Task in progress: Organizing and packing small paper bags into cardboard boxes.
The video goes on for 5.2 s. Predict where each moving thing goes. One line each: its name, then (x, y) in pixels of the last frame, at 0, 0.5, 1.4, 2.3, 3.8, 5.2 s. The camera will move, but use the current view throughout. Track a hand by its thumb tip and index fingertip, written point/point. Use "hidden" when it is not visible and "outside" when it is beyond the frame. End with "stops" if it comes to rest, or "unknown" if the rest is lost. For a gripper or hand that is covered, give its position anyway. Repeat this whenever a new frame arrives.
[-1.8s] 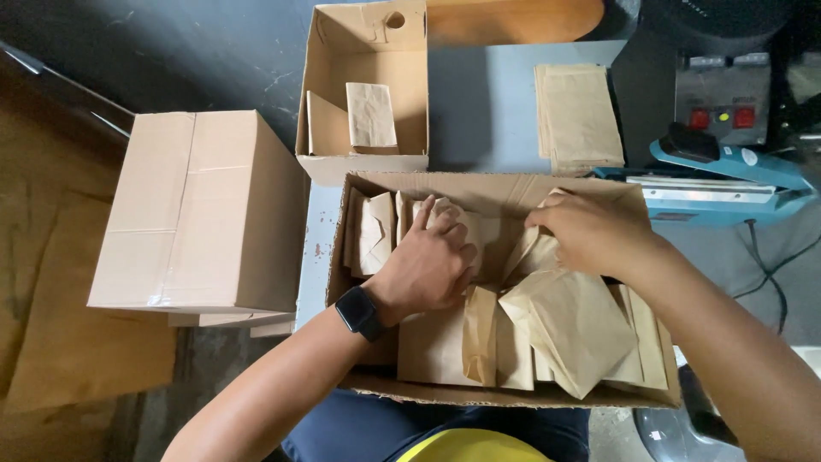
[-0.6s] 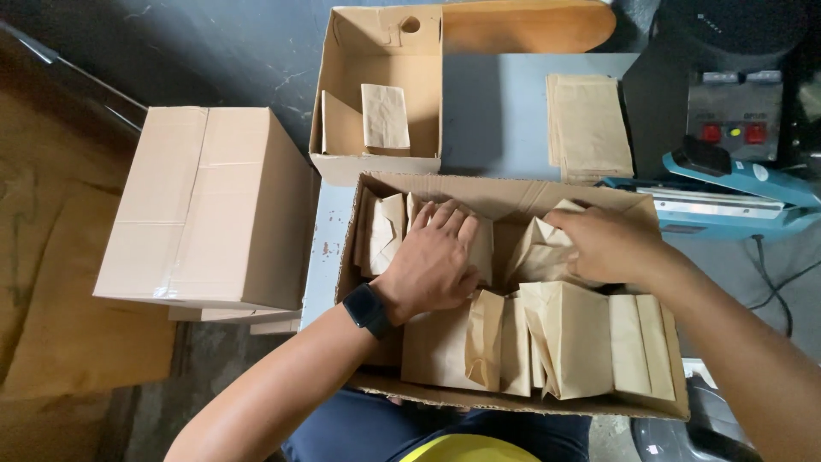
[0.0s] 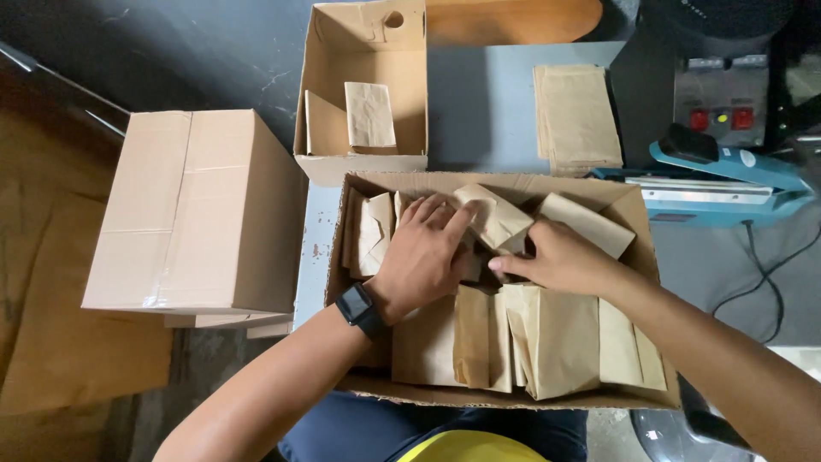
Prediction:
brown paper bag with red print: (494, 221) (490, 241) (468, 236) stops
folded brown paper bag: (586, 225) (562, 234) (516, 231) (514, 238) (499, 271) (499, 271)
creased brown paper bag with red print: (473, 336) (473, 336) (473, 336) (473, 336) (436, 338) (460, 250)
folded brown paper bag: (423, 346) (423, 346) (423, 346) (423, 346) (397, 333) (394, 322)
left hand: (464, 247)/(477, 197) (460, 256)/(488, 235) (444, 233)/(461, 203) (414, 225)/(401, 187) (384, 315)/(375, 316) (377, 322)/(372, 325)
right hand: (501, 267)/(523, 265) (582, 219)/(584, 190) (511, 227)/(536, 218) (504, 238)/(527, 249) (467, 332)/(449, 315) (525, 239)/(520, 223)

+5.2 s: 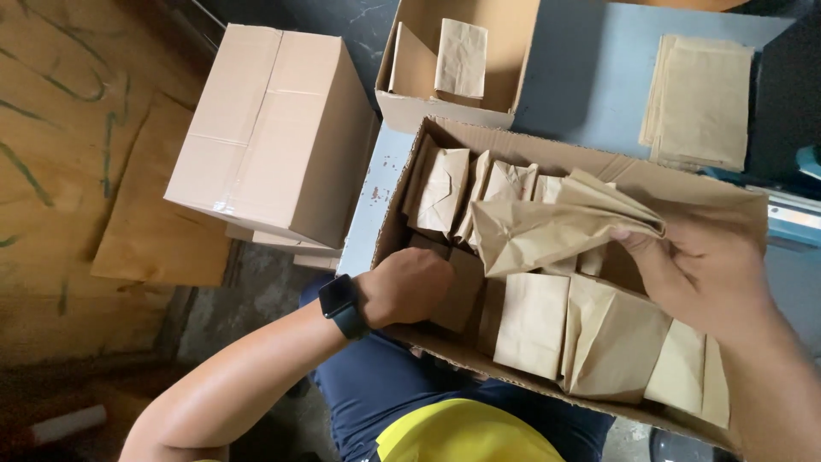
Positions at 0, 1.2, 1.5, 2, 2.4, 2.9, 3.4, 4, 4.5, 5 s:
creased brown paper bag with red print: (552, 228) (553, 212) (543, 226) (541, 224) (531, 201) (506, 277) (502, 265) (470, 258) hidden hidden
folded brown paper bag: (452, 289) (418, 269) (413, 243) (418, 245) hidden hidden hidden (403, 252) stops
left hand: (433, 284)/(426, 286) (418, 280)/(413, 284) (399, 310)/(401, 294) (425, 290)/(420, 291) (483, 299)/(426, 192) (480, 282)/(466, 219) (457, 291)/(454, 210) (465, 283)/(458, 244) (464, 271)/(462, 258) (448, 258)/(428, 237)
right hand: (628, 231)/(627, 211) (615, 218)/(611, 197) (612, 229)/(599, 218) (594, 229)/(586, 213) (602, 205)/(595, 205) (559, 252)/(553, 275) (570, 227)/(574, 257) (517, 263)/(509, 205) (519, 276)/(505, 239) (544, 284)/(532, 263)

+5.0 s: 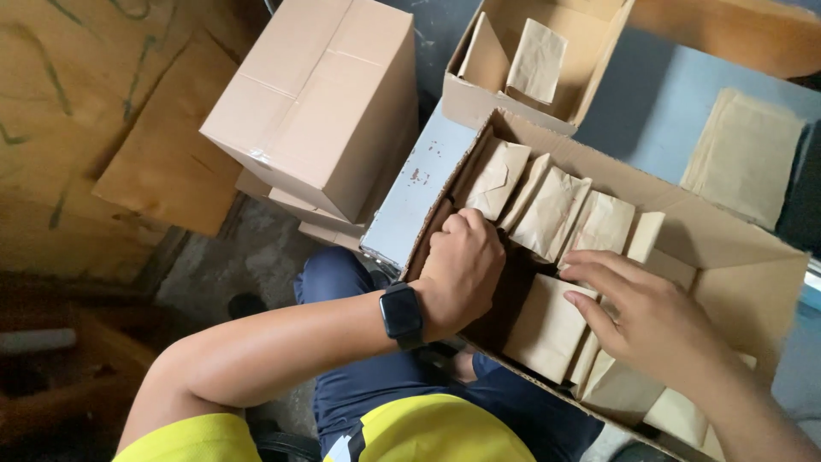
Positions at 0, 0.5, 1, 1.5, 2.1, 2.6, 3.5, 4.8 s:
creased brown paper bag with red print: hidden hidden hidden (484, 253) (484, 244) (500, 269) stops
brown paper bag with red print: (618, 385) (618, 385) (618, 385) (618, 385) (618, 385) (618, 385) (641, 395) (637, 391)
folded brown paper bag: (549, 327) (545, 330) (525, 321) (501, 311) (514, 277) (554, 272) (564, 280) (564, 280)
folded brown paper bag: (585, 359) (585, 359) (585, 359) (585, 359) (585, 359) (592, 336) (611, 328) (600, 320)
left hand: (480, 254)/(465, 230) (477, 256)/(476, 221) (481, 262)/(478, 236) (484, 286)/(492, 245) (506, 300)/(497, 262) (549, 340)/(563, 325) (570, 334)/(533, 323) (583, 344)/(550, 339)
right hand: (577, 301)/(568, 278) (593, 363)/(554, 343) (563, 341)/(550, 330) (522, 324)/(522, 321) (525, 298)/(526, 296) (617, 351)/(595, 339) (637, 360)/(634, 368) (671, 418)/(631, 364)

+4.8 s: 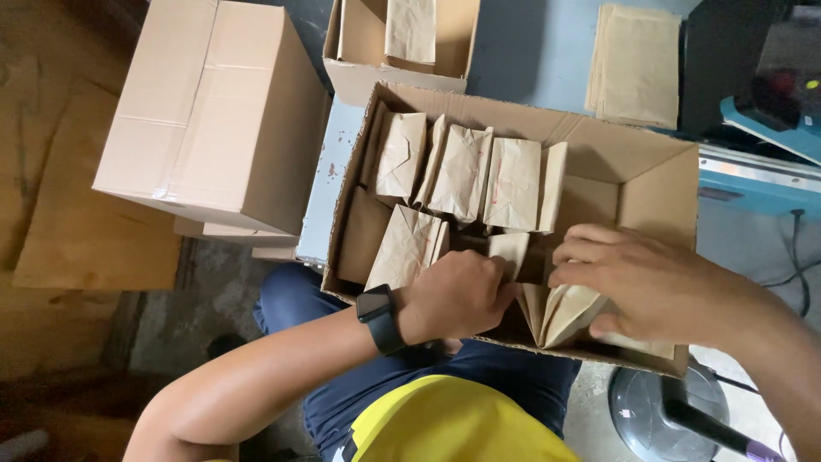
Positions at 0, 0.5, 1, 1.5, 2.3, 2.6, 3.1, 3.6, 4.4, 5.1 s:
brown paper bag with red print: (564, 314) (571, 308) (531, 278) (469, 261) (464, 259) (453, 249) (470, 256) stops
folded brown paper bag: (508, 261) (497, 276) (503, 282) (510, 290) (504, 278) (481, 278) (503, 262) (511, 258) (521, 266) (522, 278)
brown paper bag with red print: (638, 341) (638, 341) (638, 341) (638, 341) (638, 341) (638, 341) (638, 341) (656, 298) (680, 297) (664, 321)
left hand: (511, 287)/(485, 291) (470, 273)/(477, 258) (454, 234)/(464, 219) (450, 247)/(460, 219) (469, 278)/(466, 268) (470, 288)/(463, 255) (508, 317)/(497, 303) (544, 340)/(518, 327) (553, 357)/(529, 350) (540, 332)/(537, 272)
right hand: (606, 329)/(563, 291) (638, 315)/(604, 303) (556, 267)/(524, 224) (475, 225)/(481, 214) (527, 285)/(551, 307) (483, 295)/(502, 298) (533, 319)/(534, 322) (640, 276)/(646, 251) (597, 301)/(598, 252) (663, 327)/(667, 273)

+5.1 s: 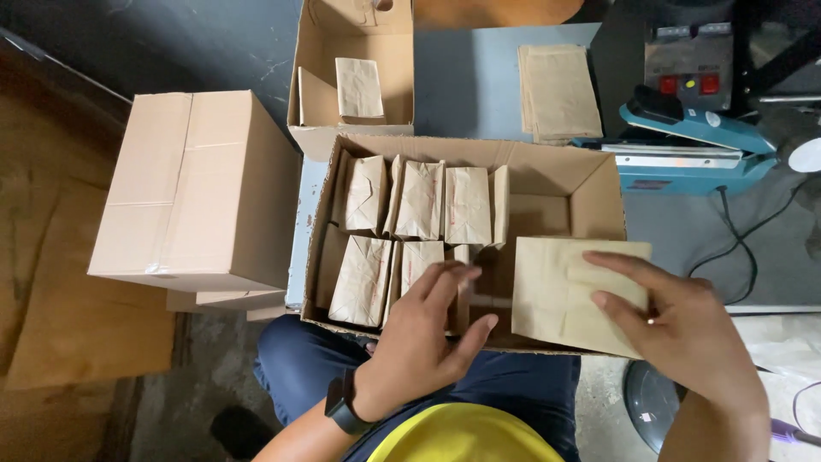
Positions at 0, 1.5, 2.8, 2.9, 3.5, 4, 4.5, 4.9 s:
brown paper bag with red print: (580, 294) (500, 282) (485, 262) (485, 261) (494, 257) stops
folded brown paper bag: hidden (586, 272) (507, 247) (506, 246) (513, 258) (523, 243) stops
brown paper bag with flat bottom: (359, 89) (359, 89) (359, 89) (359, 89) (359, 89) (359, 89) (359, 89) (357, 69)
left hand: (488, 321)/(478, 271) (503, 308)/(504, 296) (510, 312)/(514, 291) (510, 315)/(510, 301) (348, 249)/(319, 217) (321, 227)/(314, 207) (339, 97)/(317, 104) (333, 70)/(323, 64)
right hand: (599, 307)/(593, 260) (579, 274)/(577, 242) (531, 308)/(532, 294) (528, 308)/(545, 317) (526, 293)/(553, 313) (536, 271)/(559, 293) (550, 257)/(566, 277) (565, 244)/(565, 258)

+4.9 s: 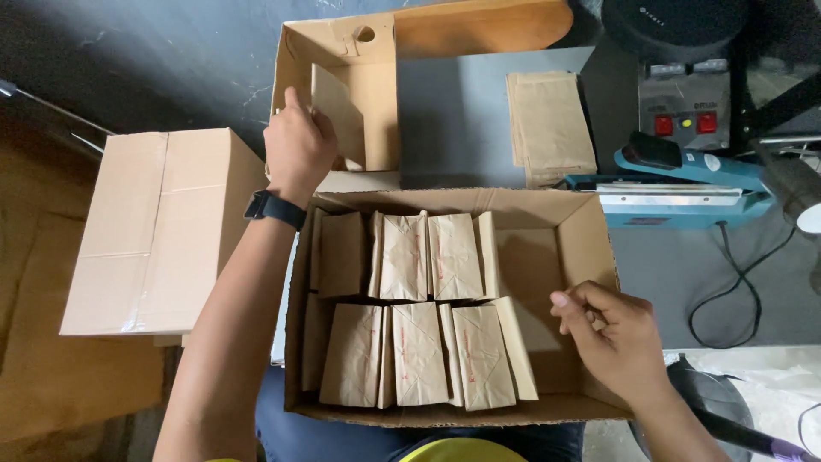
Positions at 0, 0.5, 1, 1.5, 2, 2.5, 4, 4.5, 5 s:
brown paper bag with flat bottom: (336, 115) (528, 191) (541, 259) (571, 248) (512, 245) (518, 253) (498, 279) (498, 279) (496, 239)
folded brown paper bag: (301, 145) (301, 145) (316, 148) (307, 147) (312, 144) (315, 146) (538, 257) (531, 250) (526, 245)
left hand: (312, 116)/(301, 110) (458, 185)/(459, 185) (307, 129)/(294, 128) (295, 143)/(280, 131) (294, 147)/(275, 136) (297, 150)/(283, 144) (529, 220)/(521, 234) (522, 228)/(519, 230) (504, 275)/(490, 263)
right hand: (560, 303)/(560, 316) (565, 237)/(552, 188) (587, 278)/(608, 196) (622, 268)/(661, 185) (511, 260)/(526, 210) (520, 279)/(545, 230) (493, 302)/(527, 288) (513, 283)/(527, 298) (521, 285)/(535, 302)

